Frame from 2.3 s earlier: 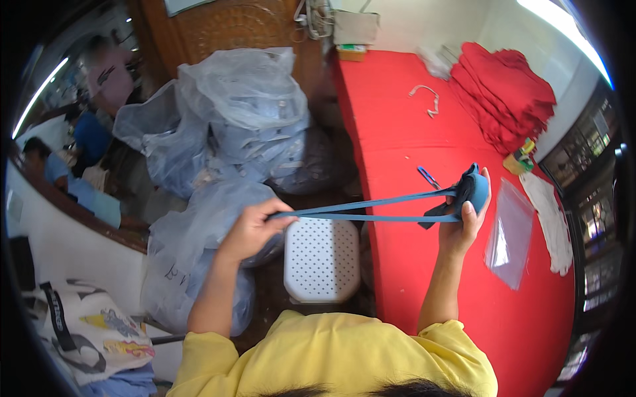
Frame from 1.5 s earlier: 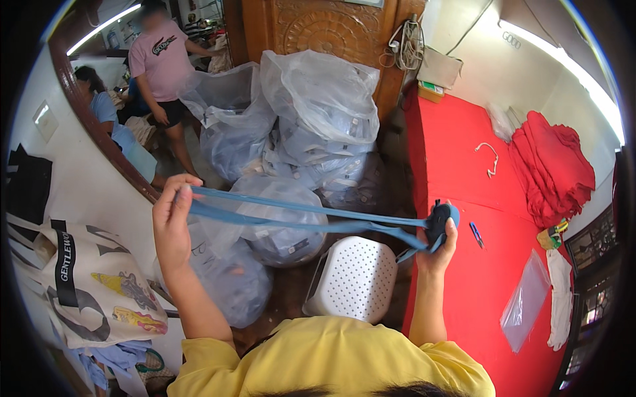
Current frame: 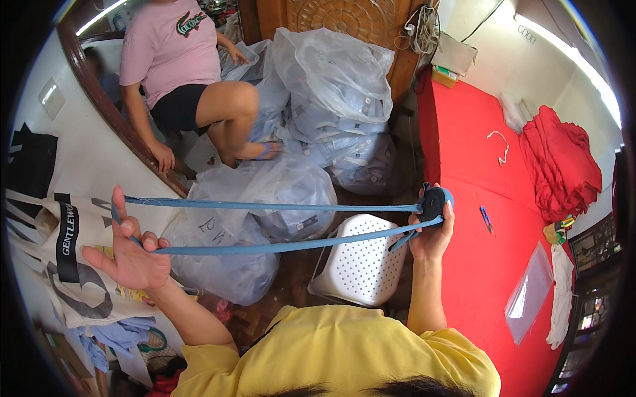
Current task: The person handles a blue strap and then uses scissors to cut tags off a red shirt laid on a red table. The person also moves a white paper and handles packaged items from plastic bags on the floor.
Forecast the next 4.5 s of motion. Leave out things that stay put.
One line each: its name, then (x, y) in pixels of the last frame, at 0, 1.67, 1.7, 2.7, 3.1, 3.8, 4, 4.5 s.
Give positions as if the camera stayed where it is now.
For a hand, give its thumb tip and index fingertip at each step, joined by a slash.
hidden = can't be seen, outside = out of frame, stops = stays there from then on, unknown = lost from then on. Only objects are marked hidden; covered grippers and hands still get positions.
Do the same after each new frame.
rolled blue fabric strap: (433, 204) (434, 211) (433, 211) (434, 207) (414, 204) (399, 216) (414, 236) (438, 372)
left hand: (86, 253)/(119, 184) (88, 264)/(123, 188) (88, 263)/(123, 187) (105, 231)/(137, 177) (114, 208)/(127, 223) (350, 235)/(351, 201) (405, 268)/(403, 211) (440, 347)/(440, 347)
right hand: (451, 203)/(435, 186) (458, 206)/(444, 189) (459, 206)/(446, 188) (456, 203)/(438, 185) (434, 196)/(413, 184) (422, 202)/(395, 200) (438, 231)/(415, 221) (438, 375)/(449, 364)

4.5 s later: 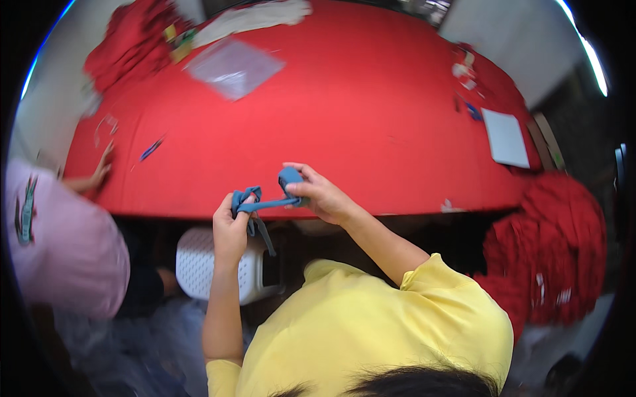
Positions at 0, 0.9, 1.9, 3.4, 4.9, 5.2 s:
rolled blue fabric strap: (290, 185) (344, 168) (347, 164) (302, 155) (267, 344) (291, 315)
left hand: (252, 201)/(254, 197) (355, 188)/(342, 158) (363, 180)/(346, 156) (321, 166)/(291, 146) (270, 331)/(272, 335) (303, 315)/(298, 319)
right hand: (290, 187)/(285, 167) (448, 111)/(452, 103) (464, 110)/(467, 105) (340, 123)/(332, 109) (190, 259)/(188, 263) (233, 260)/(229, 259)

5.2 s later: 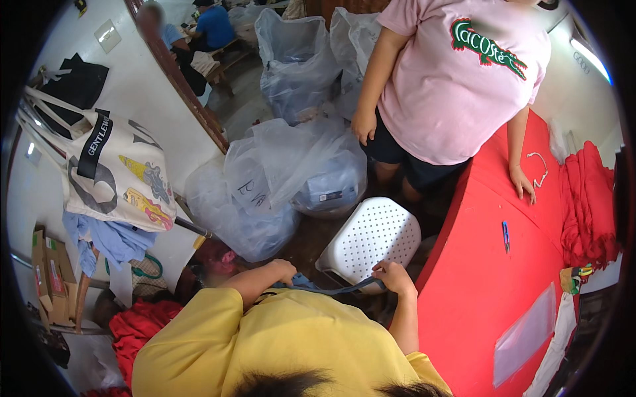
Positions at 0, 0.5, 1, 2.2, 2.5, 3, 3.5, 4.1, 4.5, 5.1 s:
rolled blue fabric strap: (296, 282) (336, 252) (368, 198) (284, 206) (279, 166) (363, 272) (368, 277) (373, 283) (397, 333) outside
left hand: (289, 286)/(288, 277) (342, 231)/(348, 243) (366, 192)/(365, 185) (292, 203)/(289, 200) (277, 158)/(282, 153) (371, 270)/(377, 267) (371, 284)/(385, 266) (369, 293)/(393, 269) (382, 63)/(390, 71) (351, 377)/(351, 377)
right hand: (376, 274)/(378, 268) (388, 253)/(399, 240) (389, 248)/(386, 246) (441, 249)/(450, 235) (438, 243)/(436, 238) (364, 273)/(364, 265) (372, 283)/(371, 278) (379, 282)/(378, 279) (408, 342)/(404, 333) outside

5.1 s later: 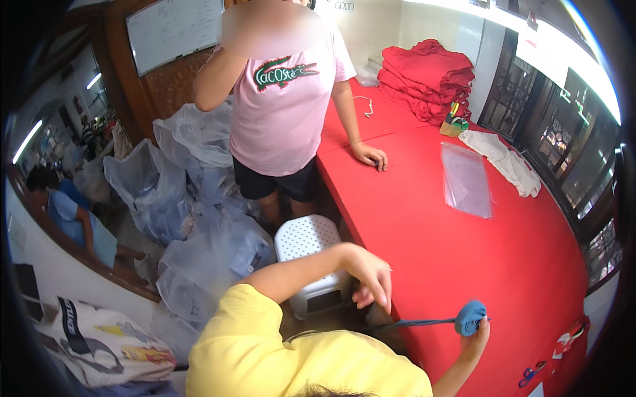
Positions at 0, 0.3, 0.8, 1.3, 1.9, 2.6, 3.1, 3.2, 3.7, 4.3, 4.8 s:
rolled blue fabric strap: (470, 319) (489, 324) (479, 317) (485, 316) (485, 320) (479, 324) (478, 330) (478, 332) (479, 331) (553, 250) (480, 285)
flat clear plastic bag: (466, 180) (466, 180) (466, 180) (466, 180) (466, 180) (464, 184) (422, 158) (402, 111) (361, 83) stops
left hand: (381, 305)/(386, 309) (245, 193)/(233, 179) (235, 197)/(219, 176) (261, 367)/(240, 361) (264, 275)/(260, 272) (450, 187)/(442, 179) (415, 144)/(409, 127) (399, 101)/(395, 88) (408, 150)/(402, 143) (435, 247)/(438, 238) (397, 230)/(385, 215)
right hand: (487, 317)/(475, 311) (501, 323)/(493, 322) (487, 315)/(485, 323) (493, 315)/(491, 316) (491, 323)/(483, 325) (485, 326)/(483, 332) (487, 331)/(483, 338) (487, 332)/(483, 339) (489, 331)/(483, 339) (559, 255)/(553, 256) (488, 281)/(487, 285)

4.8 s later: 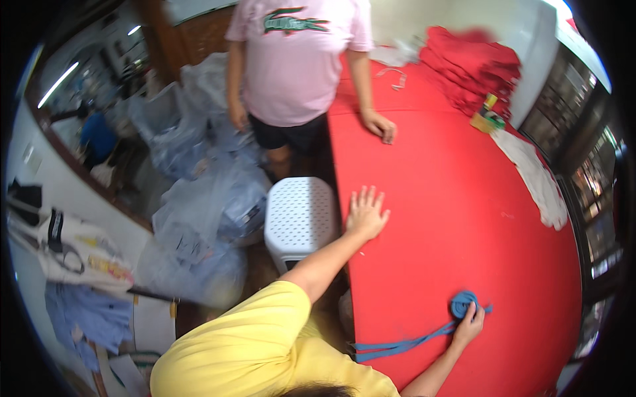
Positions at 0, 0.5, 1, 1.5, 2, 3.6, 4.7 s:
rolled blue fabric strap: (464, 306) (467, 301) (410, 278) (225, 198) (192, 173) (181, 162) (65, 120)
left hand: (387, 212)/(379, 192) (388, 211)/(379, 191) (383, 226)/(389, 209) (225, 211)/(241, 180) (193, 179)/(204, 174) (183, 157)/(189, 157) (63, 117)/(58, 123)
right hand: (474, 305)/(472, 309) (478, 301)/(483, 302) (420, 270)/(418, 273) (222, 192)/(223, 188) (192, 161)/(187, 164) (186, 149)/(185, 150) (142, 76)/(143, 76)

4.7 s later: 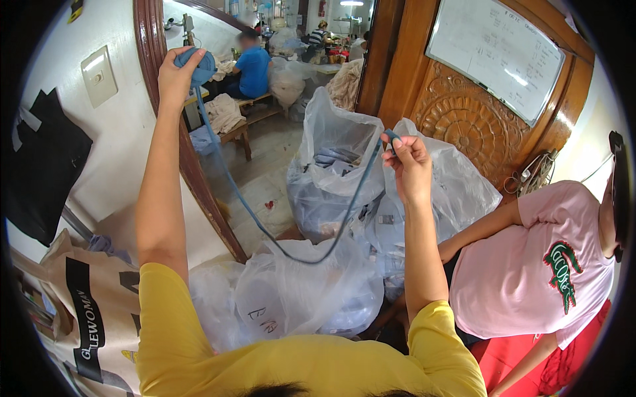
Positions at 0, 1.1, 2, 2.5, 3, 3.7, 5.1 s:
rolled blue fabric strap: (197, 67) (296, 193) (322, 284) (426, 240) (340, 283) (383, 291) outside
left hand: (202, 51)/(191, 51) (308, 199)/(308, 175) (330, 332)/(331, 323) (372, 296)/(382, 262) (383, 338)/(407, 327) (380, 297)/(390, 277) outside
right hand: (396, 140)/(397, 141) (355, 212)/(355, 206) (309, 313)/(304, 313) (432, 233)/(427, 232) (333, 277)/(334, 274) (390, 289)/(395, 279) outside

